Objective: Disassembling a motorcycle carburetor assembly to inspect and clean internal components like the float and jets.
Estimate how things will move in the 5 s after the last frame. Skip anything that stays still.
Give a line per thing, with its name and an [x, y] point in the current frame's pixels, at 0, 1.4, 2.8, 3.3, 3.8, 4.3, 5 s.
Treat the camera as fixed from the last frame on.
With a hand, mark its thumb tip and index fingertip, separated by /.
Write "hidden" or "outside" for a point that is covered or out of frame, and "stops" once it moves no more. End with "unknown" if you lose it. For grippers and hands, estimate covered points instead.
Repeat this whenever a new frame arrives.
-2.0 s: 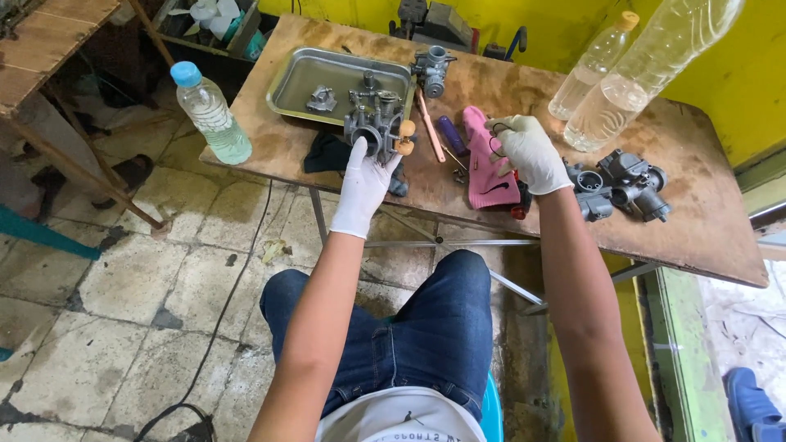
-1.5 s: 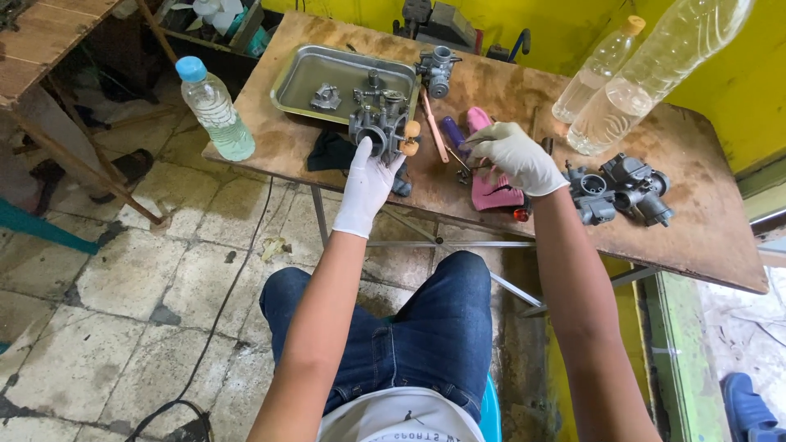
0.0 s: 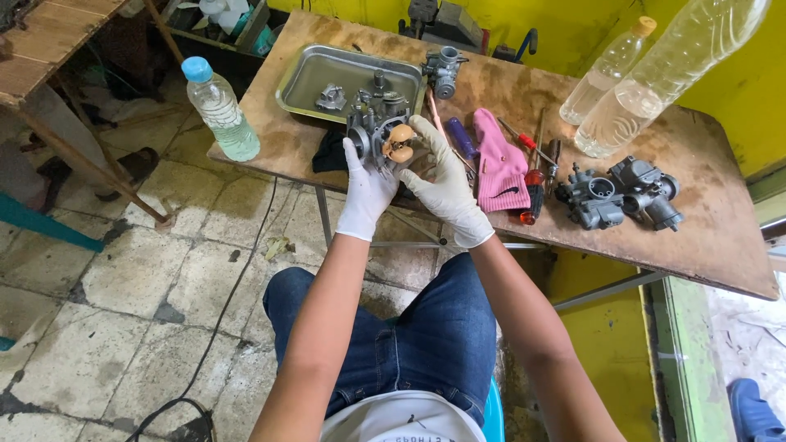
grey metal carburetor body: [375, 133] [403, 122] [399, 158] stops
tan twin carburetor float: [399, 142] [426, 134] [398, 149] stops
thin metal rod tool: [463, 161] [463, 161] [463, 161] [463, 161] [460, 153] [470, 149] [439, 176]
left hand: [346, 138]/[377, 127] [357, 126]/[413, 130] [413, 168]/[394, 132] [403, 154]/[394, 132] [361, 142]/[394, 128] [363, 144]/[393, 130] [412, 174]/[396, 131]
right hand: [401, 170]/[417, 116] [412, 124]/[424, 102] [416, 177]/[420, 118] [499, 164]/[495, 155] [468, 166]/[471, 161] [469, 156]/[474, 149] [443, 184]/[446, 161]

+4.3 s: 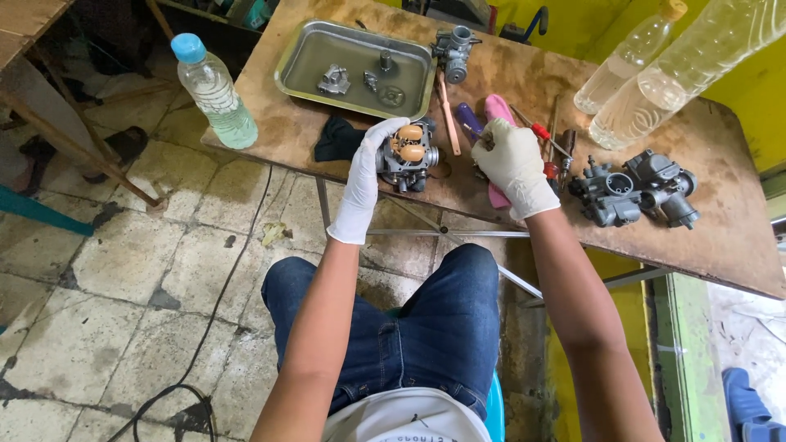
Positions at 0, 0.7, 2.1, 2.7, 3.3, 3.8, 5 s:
thin metal rod tool: [481, 140] [452, 172] [408, 172] hidden hidden hidden hidden
left hand: [371, 136]/[403, 120] [422, 168]/[406, 121] [387, 138]/[395, 134] [388, 138]/[396, 134] [389, 139]/[398, 136] [389, 141]/[397, 142] [389, 141]/[397, 143]
right hand: [479, 146]/[484, 139] [455, 180]/[459, 155] [409, 177]/[410, 172] [405, 178]/[405, 172] stops

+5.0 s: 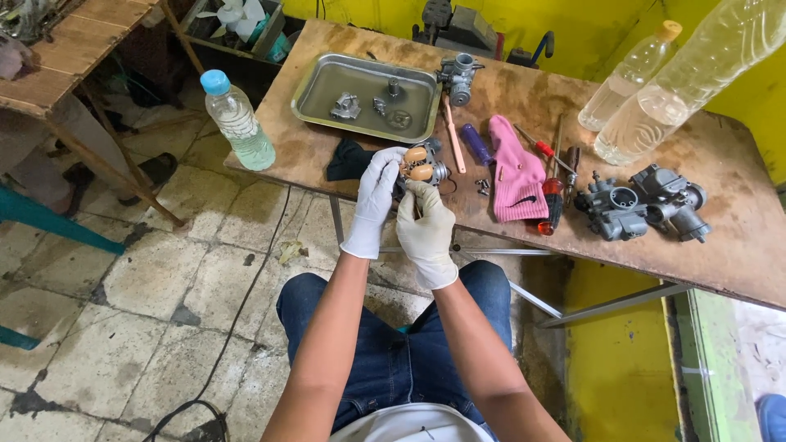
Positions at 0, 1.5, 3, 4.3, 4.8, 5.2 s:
thin metal rod tool: hidden [392, 211] [409, 190] hidden hidden hidden
left hand: [398, 158]/[406, 160] [406, 143]/[403, 139] [402, 146]/[408, 140] [387, 147]/[389, 137] stops
right hand: [413, 192]/[410, 185] [403, 219]/[397, 213] [403, 196]/[411, 188] [407, 195]/[408, 197] [412, 179]/[421, 158] [414, 181]/[422, 154]

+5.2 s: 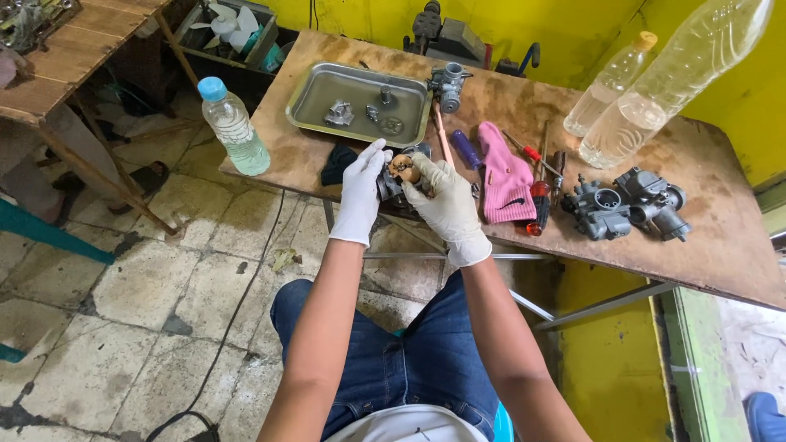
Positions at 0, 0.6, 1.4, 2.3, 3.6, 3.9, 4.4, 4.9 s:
tan twin carburetor float: [405, 168] [440, 148] hidden [439, 174] [450, 165] [453, 162] hidden hidden
right hand: [405, 184]/[412, 158] [432, 158]/[432, 150] [404, 159]/[403, 153] [395, 135]/[400, 135] [440, 185]/[447, 152] [449, 172]/[453, 152] [406, 175]/[401, 163] [400, 182]/[407, 172]

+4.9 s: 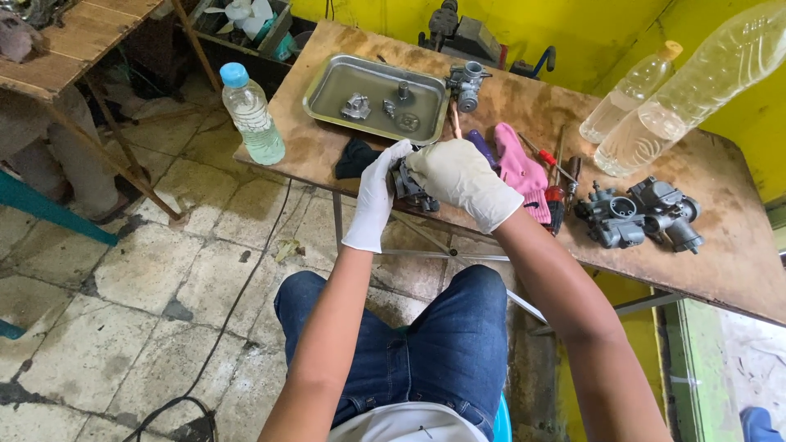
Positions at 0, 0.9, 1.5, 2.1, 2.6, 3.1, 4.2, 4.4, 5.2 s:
left hand: [394, 148]/[405, 140] [420, 150]/[397, 132] [406, 145]/[414, 142] [403, 150]/[413, 144] [400, 150]/[410, 143] [400, 150]/[412, 142] [399, 158]/[416, 147] [399, 156]/[416, 146] [378, 146]/[406, 139]
right hand: [416, 180]/[424, 171] [410, 178]/[419, 165] [514, 152]/[522, 146] [521, 163]/[522, 160] [482, 181]/[461, 165] [437, 175]/[437, 157] [457, 186]/[456, 166] [453, 187]/[455, 167] [450, 188]/[449, 172]

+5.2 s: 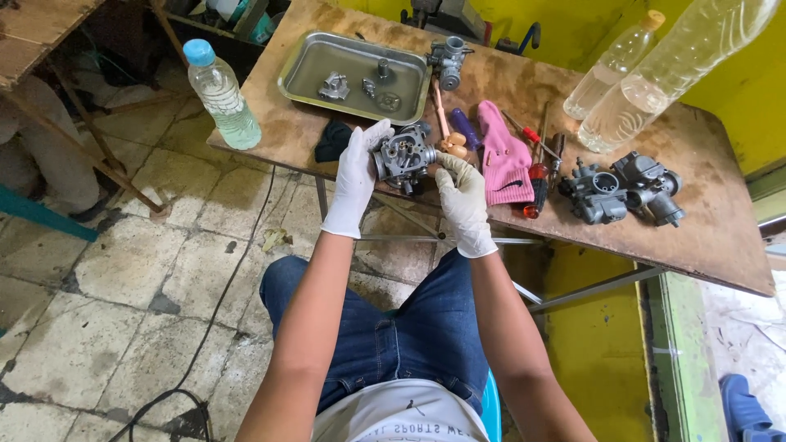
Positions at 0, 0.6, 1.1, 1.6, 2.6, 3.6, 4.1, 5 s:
grey metal carburetor body: [404, 157] [403, 157] [404, 159] [403, 157] [392, 157] [392, 149] [398, 146] [401, 141]
small red-handled screwdriver: [531, 135] [531, 135] [531, 135] [531, 135] [531, 135] [531, 135] [531, 135] [510, 121]
left hand: [356, 128]/[386, 121] [357, 127]/[385, 120] [357, 128]/[385, 121] [357, 128]/[386, 121] [341, 128]/[375, 116] [353, 123]/[376, 109] [407, 161]/[382, 117] [414, 158]/[382, 123]
right hand: [432, 169]/[430, 153] [447, 173]/[439, 149] [440, 177]/[432, 158] [434, 155]/[430, 151] [405, 133]/[417, 135] [396, 135]/[397, 124] [417, 124]/[418, 119] [502, 135]/[501, 118]

